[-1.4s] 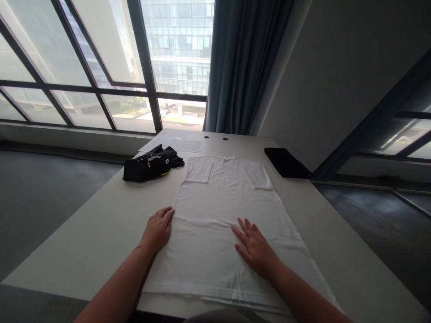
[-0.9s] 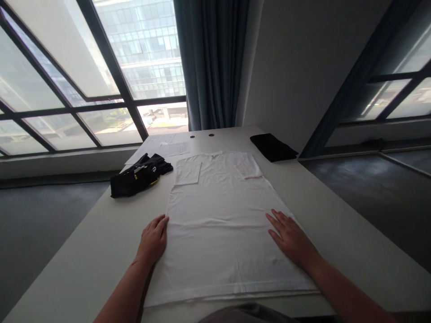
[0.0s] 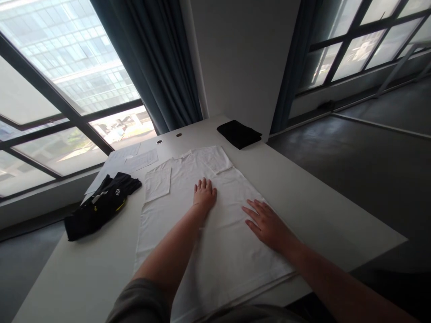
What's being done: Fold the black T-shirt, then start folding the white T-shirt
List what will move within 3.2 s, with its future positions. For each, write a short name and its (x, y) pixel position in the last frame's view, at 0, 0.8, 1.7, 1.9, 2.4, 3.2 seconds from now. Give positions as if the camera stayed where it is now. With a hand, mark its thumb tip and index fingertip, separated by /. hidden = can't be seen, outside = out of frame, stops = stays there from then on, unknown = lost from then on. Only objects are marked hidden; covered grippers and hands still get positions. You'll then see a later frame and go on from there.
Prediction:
left hand: (214, 189)/(210, 181) (251, 273)/(260, 252) (153, 266)/(155, 247) (153, 267)/(153, 248) (186, 221)/(182, 211) (160, 225)/(159, 222)
right hand: (247, 220)/(242, 208) (250, 216)/(242, 207) (250, 215)/(243, 207) (251, 217)/(244, 207) (206, 214)/(203, 202) (231, 196)/(227, 191)

